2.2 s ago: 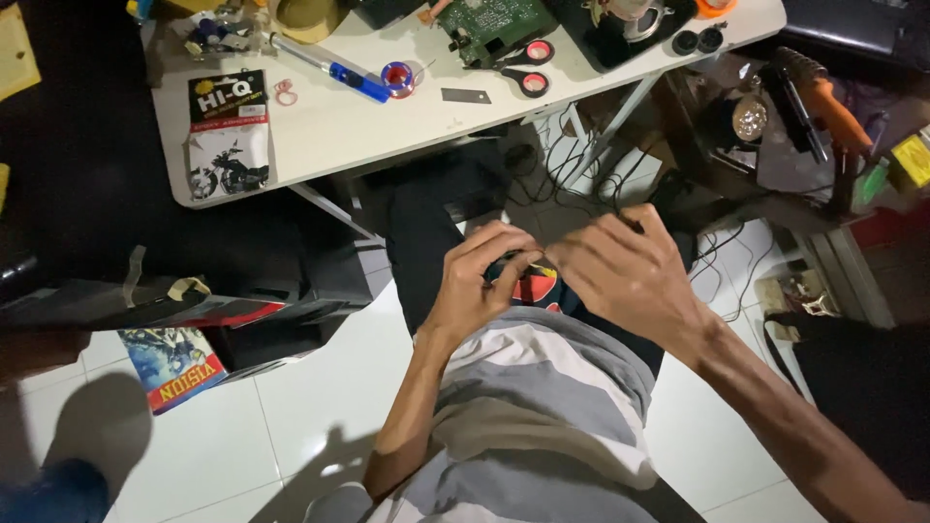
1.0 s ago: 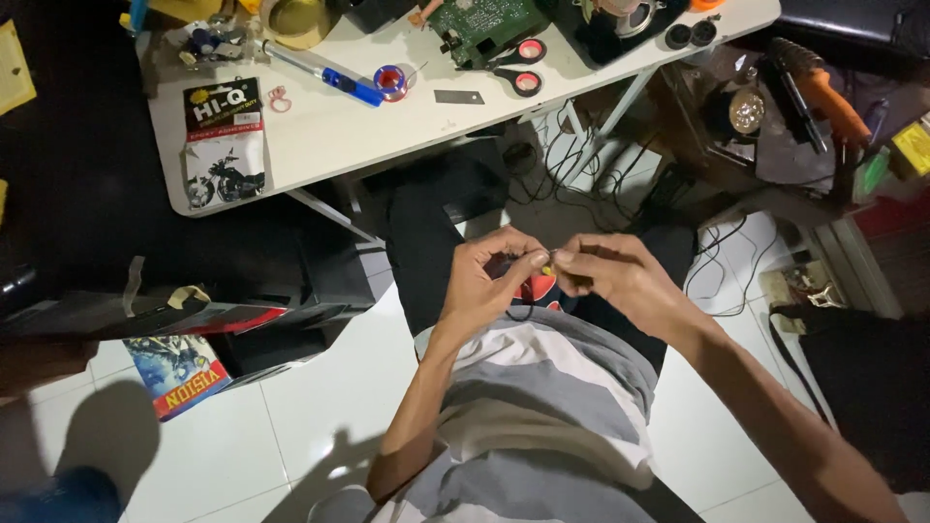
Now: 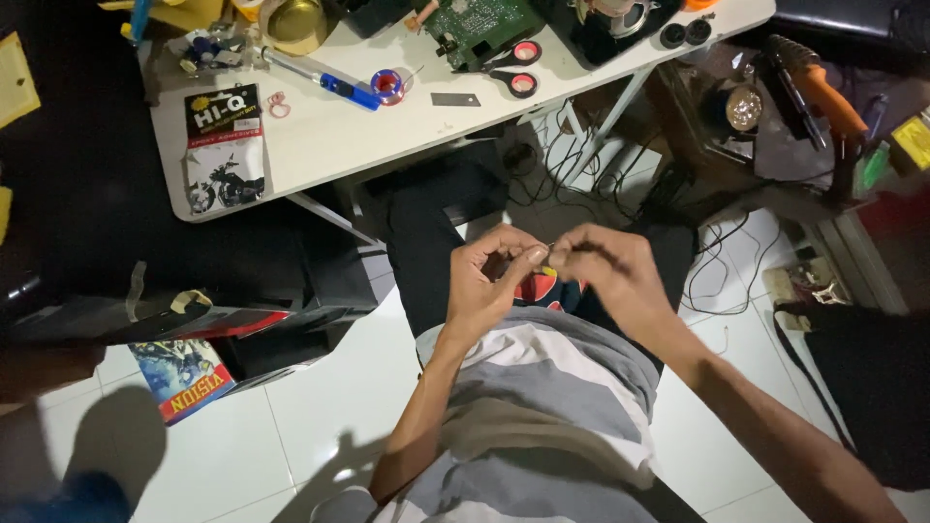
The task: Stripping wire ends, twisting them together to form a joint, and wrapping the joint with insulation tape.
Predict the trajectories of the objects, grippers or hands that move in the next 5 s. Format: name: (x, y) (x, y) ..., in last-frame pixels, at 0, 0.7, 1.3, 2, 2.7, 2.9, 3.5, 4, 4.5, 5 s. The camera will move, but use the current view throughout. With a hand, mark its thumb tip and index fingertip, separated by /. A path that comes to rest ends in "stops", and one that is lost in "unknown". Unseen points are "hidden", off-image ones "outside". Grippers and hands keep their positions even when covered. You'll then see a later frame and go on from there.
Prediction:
short black cable with stripped wire ends: (532, 285) (537, 299) (540, 301) (534, 298) (536, 299) (532, 302) (524, 313) (508, 281) (528, 288) (526, 300)
left hand: (543, 250)/(544, 254) (544, 249)/(545, 255) (551, 249)/(551, 258) (544, 249)/(543, 255) (546, 252)/(546, 256) (546, 253)/(546, 260) (552, 268)/(551, 278) (537, 259)/(537, 261) (544, 265)/(541, 268) (540, 257)/(542, 263)
right hand: (559, 260)/(554, 264) (555, 253)/(557, 248) (559, 249)/(557, 251) (556, 253)/(558, 254) (558, 258)/(560, 259) (576, 253)/(567, 262) (573, 257)/(571, 261) (582, 255)/(576, 247) (556, 255)/(568, 261) (569, 263)/(572, 254)

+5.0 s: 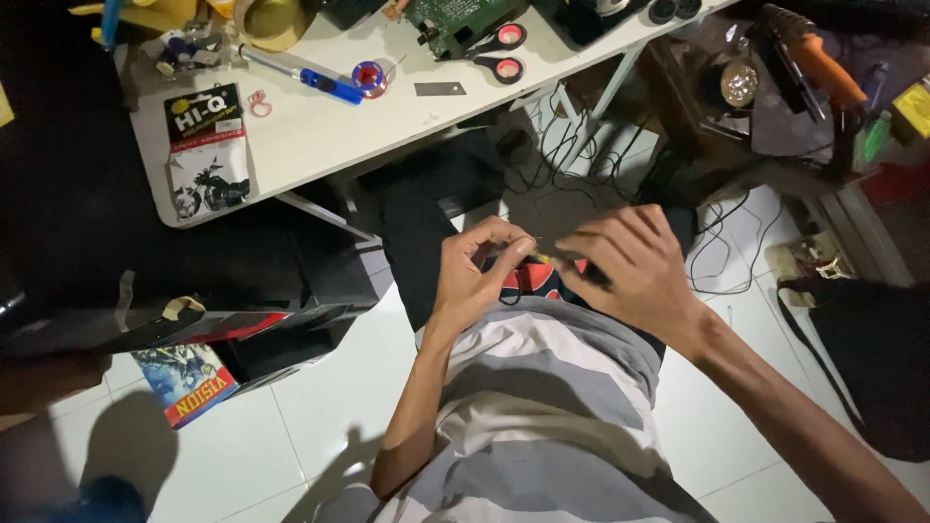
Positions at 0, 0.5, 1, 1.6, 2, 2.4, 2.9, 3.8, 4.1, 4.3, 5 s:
short black cable with stripped wire ends: (517, 291) (527, 288) (516, 300) (506, 307) (521, 276) (522, 279) (529, 295) (528, 295) (525, 298) (519, 302) (518, 293)
left hand: (530, 247)/(533, 252) (542, 246)/(543, 251) (541, 254)/(540, 263) (540, 267)/(538, 274) (548, 282)/(545, 282) (547, 286)/(541, 289) (532, 253)/(536, 254) (536, 249)/(538, 249) (536, 250)/(537, 254) (537, 254)/(536, 258) (538, 247)/(539, 248)
right hand: (559, 252)/(562, 242) (553, 249)/(557, 276) (562, 254)/(558, 249) (556, 264)/(556, 262) (564, 275)/(569, 273) (560, 281)/(569, 273) (556, 251)/(555, 227) (553, 243)/(550, 241) (553, 255)/(555, 276) (575, 241)/(573, 225) (578, 224)/(573, 231)

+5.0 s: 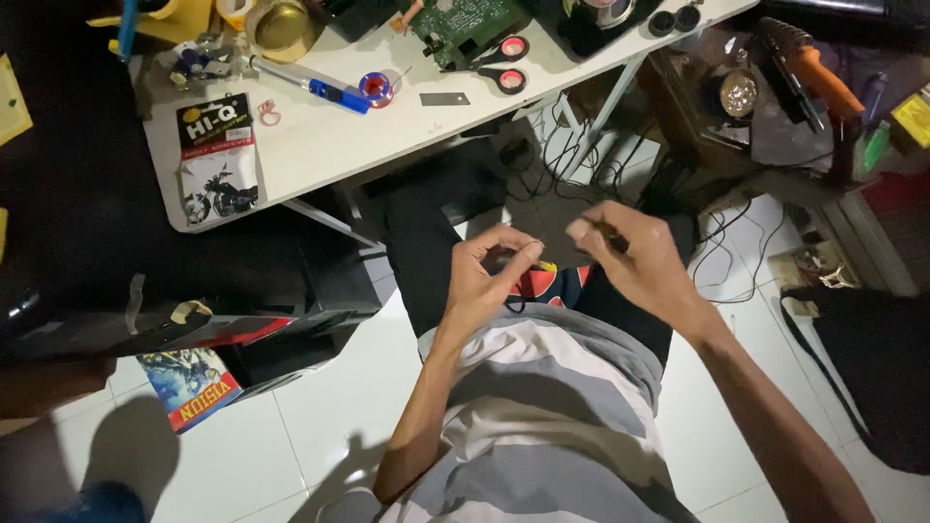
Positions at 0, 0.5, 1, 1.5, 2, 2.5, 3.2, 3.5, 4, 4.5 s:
short black cable with stripped wire ends: (520, 298) (523, 264) (511, 270) (521, 260) (525, 259) (533, 265) (560, 261) (564, 230) (525, 228) (525, 230)
left hand: (540, 252)/(541, 253) (506, 228)/(510, 237) (479, 220)/(485, 216) (459, 217)/(460, 210) (456, 219)/(459, 216) (489, 222)/(488, 217) (563, 254)/(554, 250) (601, 274)/(590, 253) (564, 272)/(568, 256) (561, 270)/(558, 254)
right hand: (579, 230)/(575, 236) (557, 233)/(567, 216) (553, 270)/(552, 260) (586, 267)/(597, 266) (601, 259)/(612, 260) (608, 260)/(618, 249) (591, 267)/(604, 255) (575, 270)/(587, 258) (560, 272)/(580, 259) (580, 260)/(582, 245)

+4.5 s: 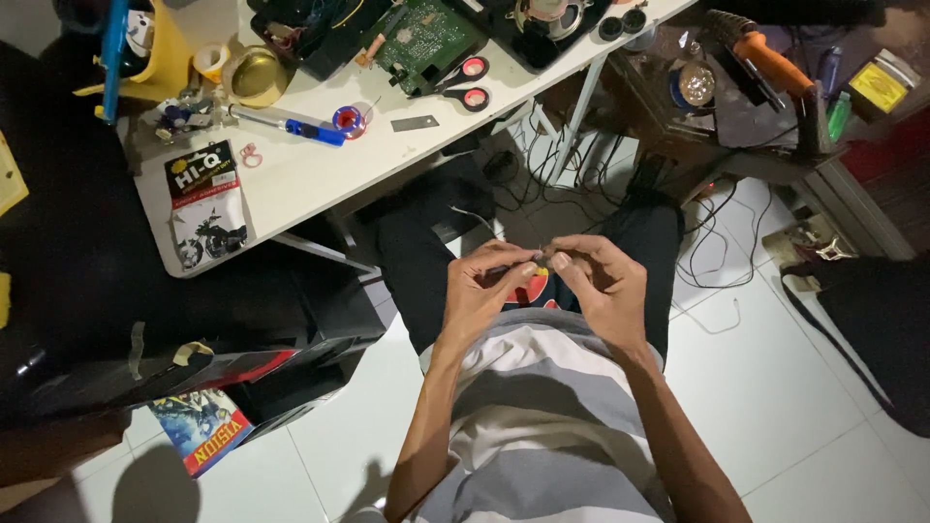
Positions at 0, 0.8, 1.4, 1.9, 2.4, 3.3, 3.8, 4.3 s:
left hand: (539, 271)/(535, 256) (540, 264)/(536, 253) (531, 257)/(531, 252) stops
right hand: (556, 259)/(556, 244) (553, 262)/(553, 255) (545, 259)/(552, 242) (540, 276)/(544, 272) (545, 261)/(537, 252) (541, 265)/(534, 280) (533, 269)/(537, 267) (536, 272)/(543, 254)

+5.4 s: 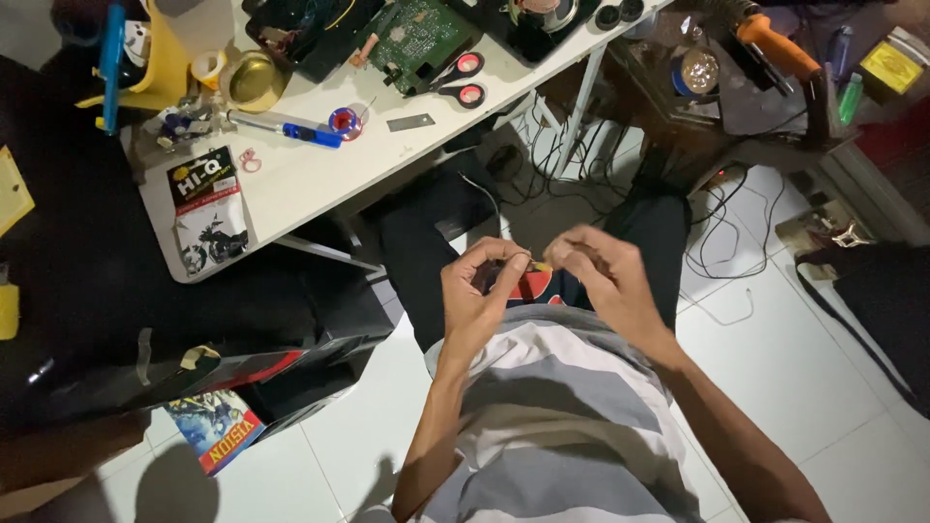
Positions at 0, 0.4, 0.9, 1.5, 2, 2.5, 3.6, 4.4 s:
short black cable with stripped wire ends: (503, 224) (499, 232) (468, 221) (470, 219) (475, 218) (480, 215) (520, 262) (533, 260)
left hand: (524, 258)/(528, 263) (526, 279)/(526, 278) (521, 270)/(523, 267) (521, 275)/(526, 271) (522, 280)/(526, 270) (528, 275)/(530, 267) (523, 262)/(525, 262) (529, 261)/(532, 263)
right hand: (555, 251)/(544, 250) (527, 266)/(534, 268) (545, 268)/(554, 253) (536, 269)/(542, 287) (536, 262)/(536, 265) (543, 263)/(542, 266) (548, 258)/(537, 259) (553, 261)/(556, 256)

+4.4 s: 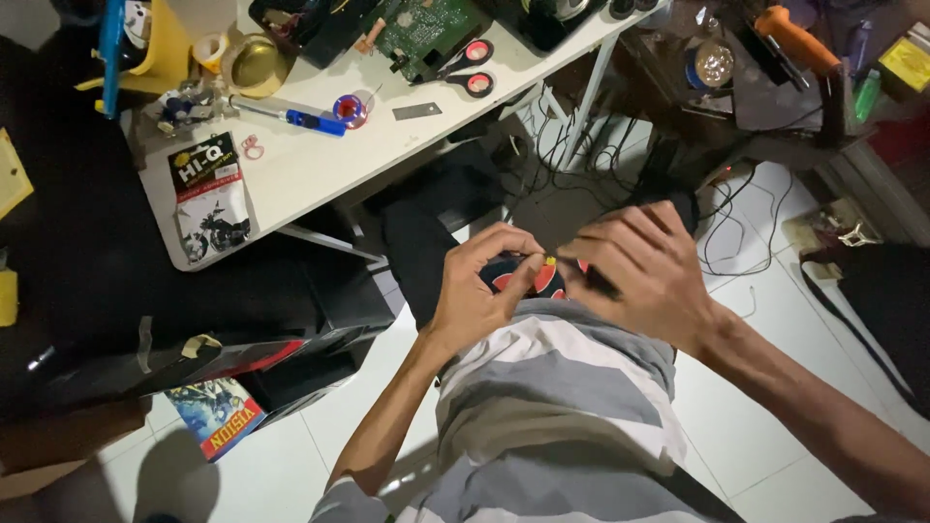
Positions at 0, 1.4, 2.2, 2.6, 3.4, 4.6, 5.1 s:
short black cable with stripped wire ends: (543, 256) (498, 206) (514, 234) (507, 189) (509, 185) (540, 232) (546, 233)
left hand: (539, 256)/(542, 258) (542, 247)/(544, 247) (542, 235)/(544, 234) (545, 232)/(548, 232) (552, 233)/(558, 233) (548, 228)/(552, 228) (549, 230)/(557, 222)
right hand: (564, 257)/(567, 252) (553, 260)/(559, 249) (559, 235)/(553, 235) (562, 241)/(564, 235) (570, 240)/(564, 241) (578, 234)/(575, 222) (575, 225)/(569, 218)

